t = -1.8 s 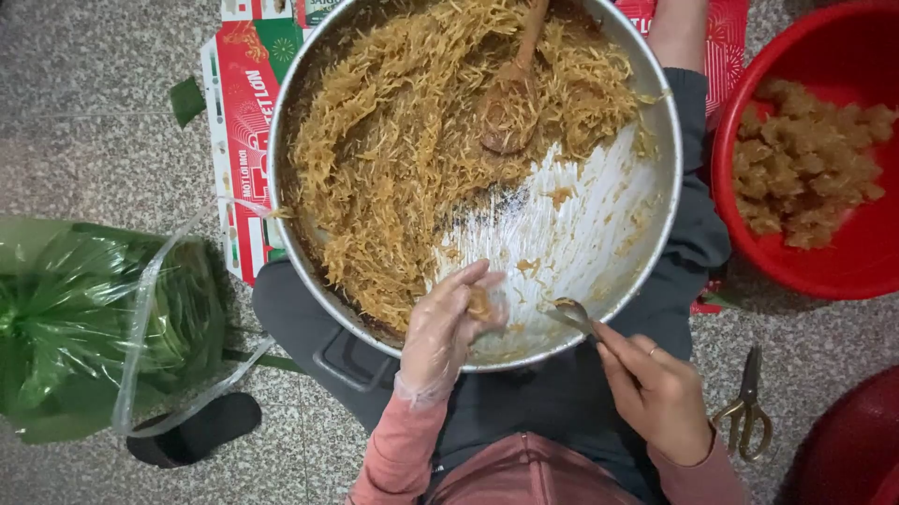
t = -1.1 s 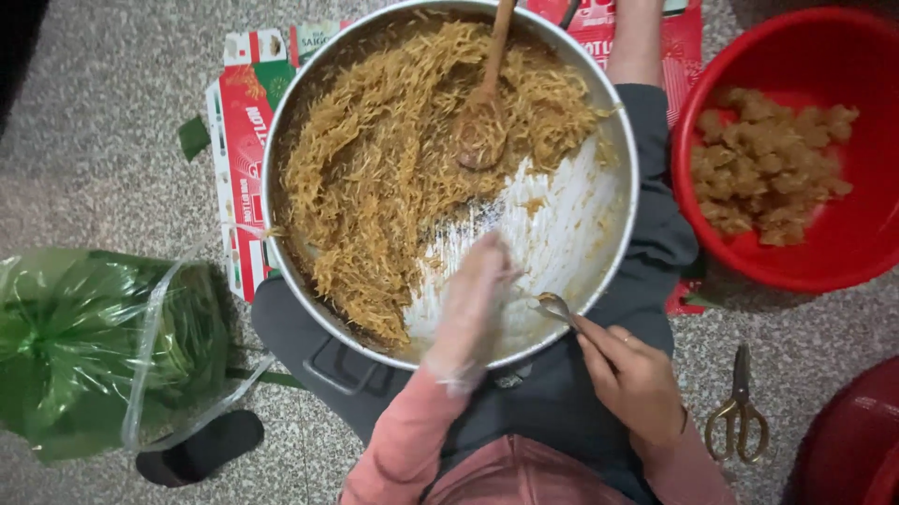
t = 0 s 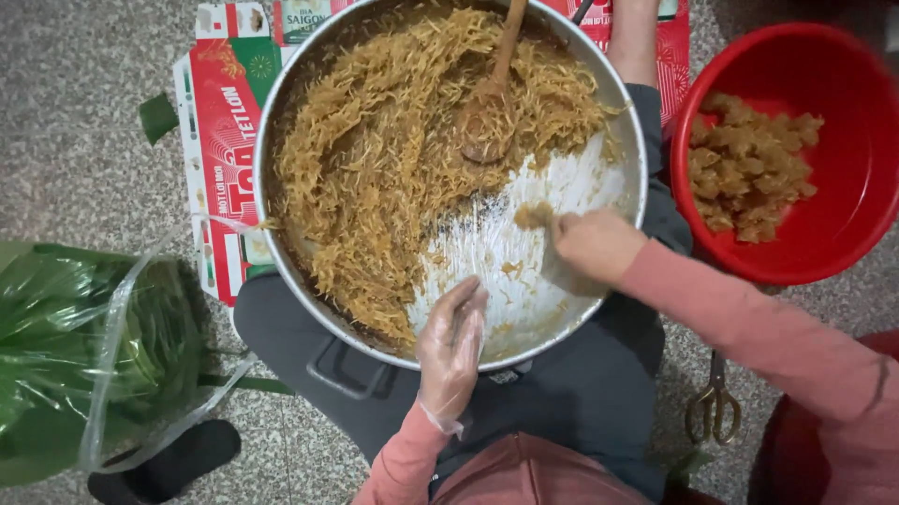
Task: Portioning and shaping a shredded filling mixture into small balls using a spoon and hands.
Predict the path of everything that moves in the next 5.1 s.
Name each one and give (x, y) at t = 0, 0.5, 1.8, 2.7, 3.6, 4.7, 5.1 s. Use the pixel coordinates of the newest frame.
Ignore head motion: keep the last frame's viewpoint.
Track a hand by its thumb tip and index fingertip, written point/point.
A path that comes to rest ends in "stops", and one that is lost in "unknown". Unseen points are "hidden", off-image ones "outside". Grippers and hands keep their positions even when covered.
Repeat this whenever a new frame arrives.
small metal spoon: (553, 220) (531, 328) (570, 317) (572, 328) (612, 279) (478, 195) (484, 316)
ball of shredded filling: (531, 216) hidden (498, 323) (459, 317) hidden hidden hidden
ball of shredded filling: hidden hidden hidden hidden hidden (461, 195) (457, 321)
left hand: (479, 319)/(474, 285) (504, 321)/(513, 298) (489, 300)/(507, 300) (414, 285)/(470, 300) outside/(803, 133) (419, 316)/(407, 286) (471, 326)/(467, 299)
right hand: (573, 238)/(553, 210) (566, 353)/(540, 334) (599, 337)/(591, 316) (597, 353)/(589, 329) (643, 333)/(644, 316) (503, 213)/(489, 198) (510, 330)/(496, 323)

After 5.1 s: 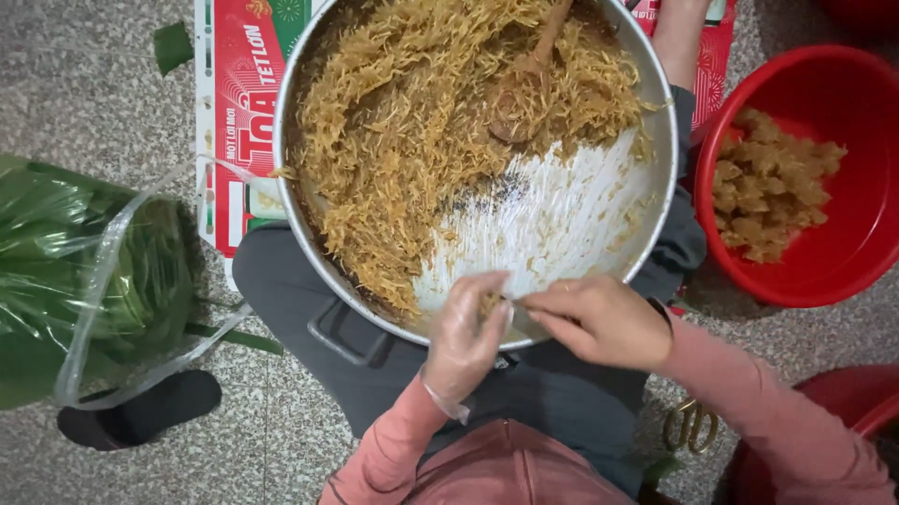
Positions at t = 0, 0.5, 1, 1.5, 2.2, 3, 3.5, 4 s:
small metal spoon: (514, 300) (525, 171) (501, 286) (555, 322) (574, 326) (579, 324) (576, 321) (609, 244)
ball of shredded filling: (489, 302) (482, 296) (474, 291) (467, 307) (469, 280) (482, 288) hidden hidden
left hand: (505, 307)/(504, 279) (454, 283)/(478, 303) (467, 273)/(477, 249) (447, 260)/(464, 306) (415, 254)/(483, 256) (472, 260)/(493, 260) (538, 255)/(547, 234) (649, 243)/(599, 184)
right hand: (540, 317)/(525, 309) (542, 191)/(534, 174) (539, 303)/(522, 296) (580, 352)/(571, 326) (591, 356)/(588, 327) (594, 351)/(591, 325) (591, 348)/(586, 326) (622, 281)/(619, 263)

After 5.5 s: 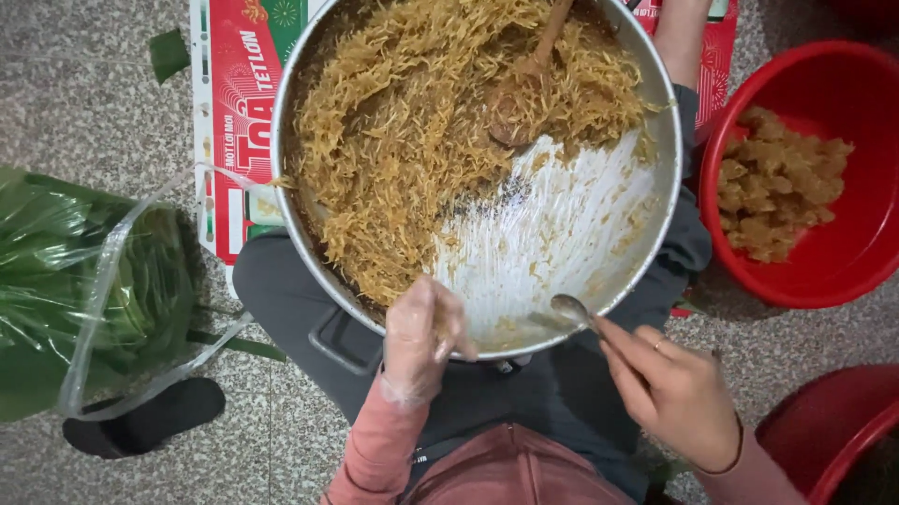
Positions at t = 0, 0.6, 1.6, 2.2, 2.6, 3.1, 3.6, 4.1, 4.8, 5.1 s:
small metal spoon: (582, 314) (554, 336) (556, 336) (557, 337) (557, 336) (557, 307) (552, 243) (548, 186) (568, 318) (550, 336)
ball of shredded filling: (441, 325) (452, 306) (454, 281) (467, 301) (489, 287) hidden hidden hidden hidden hidden
ball of shredded filling: hidden hidden hidden hidden hidden hidden hidden (533, 179) (454, 299) (447, 317)
left hand: (432, 286)/(454, 303) (429, 264)/(479, 267) (468, 279)/(478, 259) (464, 284)/(483, 264) (477, 282)/(487, 256) outside/(828, 170) (463, 293)/(461, 264) (455, 294)/(451, 262) (459, 293)/(465, 267) (431, 277)/(455, 301)
right hand: (612, 351)/(597, 314) (574, 368)/(563, 339) (576, 370)/(566, 338) (577, 369)/(567, 339) (577, 366)/(569, 338) (602, 361)/(603, 341) (604, 151)/(590, 127) (578, 202)/(569, 192) (592, 353)/(581, 316) (571, 367)/(563, 334)

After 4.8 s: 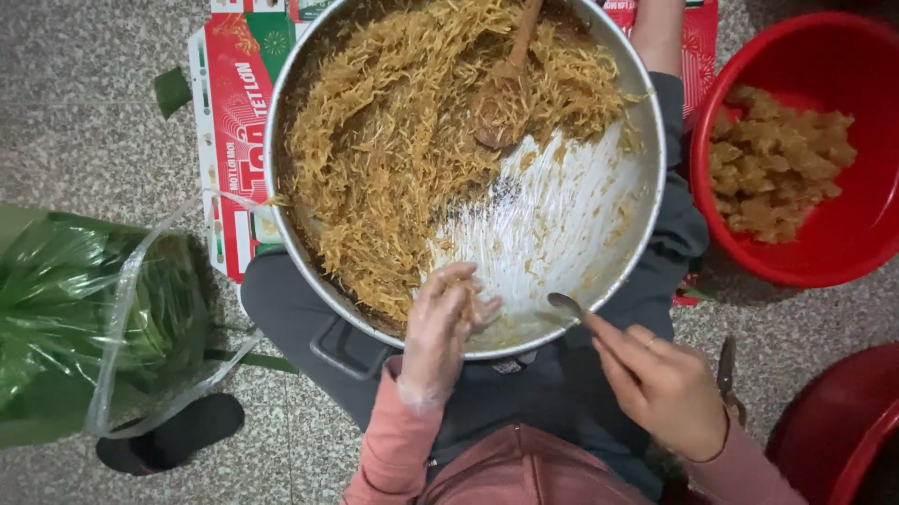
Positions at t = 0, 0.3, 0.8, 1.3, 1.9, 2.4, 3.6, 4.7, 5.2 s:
small metal spoon: (576, 311) (560, 332) (560, 335) (560, 334) (559, 336) (563, 333) (575, 123) (534, 324) (538, 321)
ball of shredded filling: (462, 299) (456, 317) (447, 287) (466, 304) (455, 284) (491, 269) hidden hidden hidden
left hand: (466, 292)/(471, 267) (439, 279)/(463, 301) (391, 269)/(451, 269) (451, 266)/(480, 289) (431, 265)/(468, 253) (471, 269)/(496, 248) (457, 308)/(463, 286) (434, 268)/(456, 297) (412, 268)/(447, 297)
right hand: (603, 345)/(589, 309) (584, 362)/(573, 329) (581, 363)/(570, 333) (582, 363)/(570, 332) (581, 365)/(569, 334) (582, 362)/(572, 333) (589, 160)/(590, 143) (557, 357)/(545, 326) (559, 353)/(547, 322)

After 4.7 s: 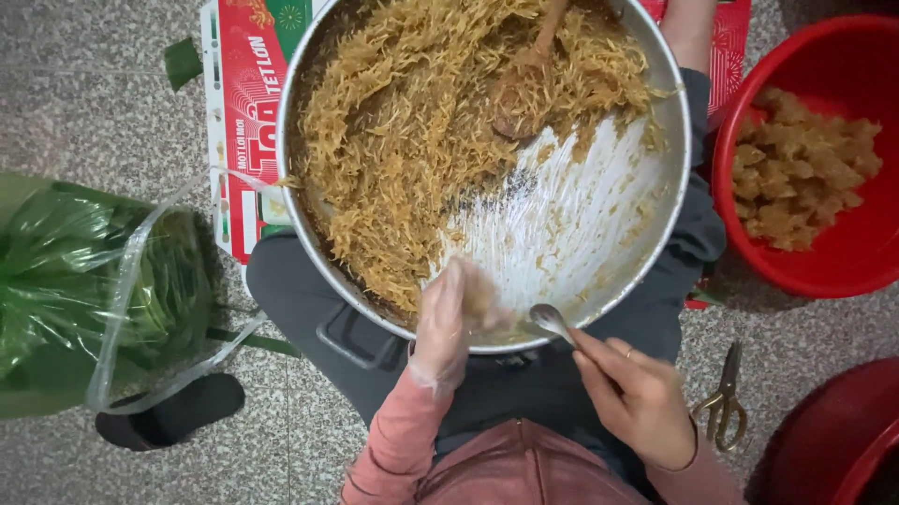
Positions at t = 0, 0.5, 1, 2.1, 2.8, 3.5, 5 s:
small metal spoon: (559, 325) (562, 323) (566, 321) (657, 209) (601, 228) (604, 318) (608, 270)
left hand: (460, 265)/(480, 295) (437, 263)/(472, 295) (469, 264)/(498, 245) (511, 249)/(502, 207) (477, 297)/(477, 259) (463, 286)/(470, 323) outside/(893, 130)
right hand: (581, 360)/(571, 329) (582, 356)/(572, 324) (586, 354)/(577, 325) (661, 236)/(657, 216) (630, 234)/(596, 214) (634, 359)/(620, 325) (604, 367)/(600, 356)

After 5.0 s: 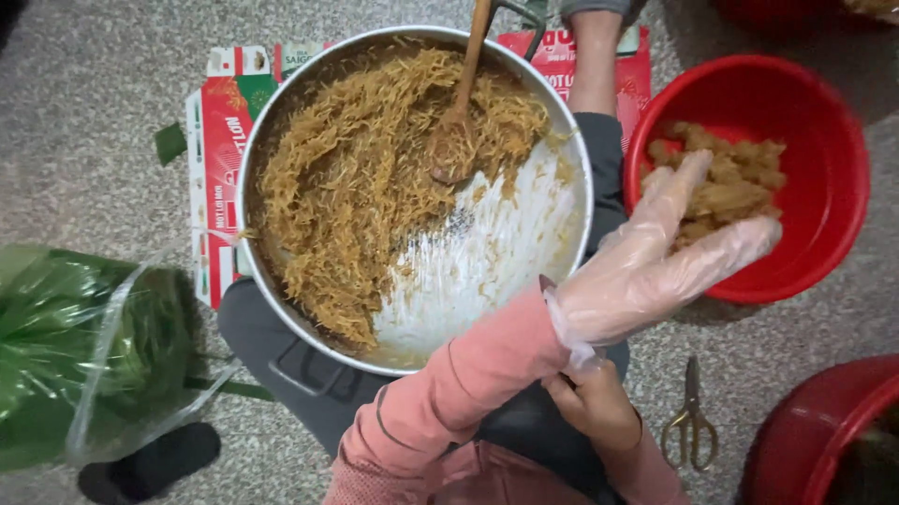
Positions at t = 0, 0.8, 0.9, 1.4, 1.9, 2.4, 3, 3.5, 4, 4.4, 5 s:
small metal spoon: (548, 288) (561, 149) (568, 168) (576, 143) (525, 310) (527, 272) (531, 227) (505, 224) (488, 224) (470, 249) (490, 329)
ball of shredded filling: hidden (545, 150) (554, 171) (565, 144) (510, 309) (501, 277) (514, 228) (490, 229) (472, 229) (452, 254) (398, 336)
left hand: (729, 240)/(696, 143) (394, 322)/(380, 295) (392, 322)/(374, 295) (387, 317)/(367, 292) (390, 320)/(367, 293) (391, 319)/(367, 294) (379, 311)/(362, 288) (380, 313)/(362, 291) (383, 313)/(363, 290) (379, 314)/(365, 291) (384, 314)/(398, 311)
right hand: (553, 379)/(549, 369) (571, 154)/(576, 147) (601, 181)/(560, 177) (610, 164)/(579, 138) (566, 317)/(519, 291) (544, 266)/(513, 265) (551, 231)/(533, 219) (529, 228)/(514, 215) (511, 241)/(495, 228) (498, 257)/(476, 247) (511, 359)/(501, 323)

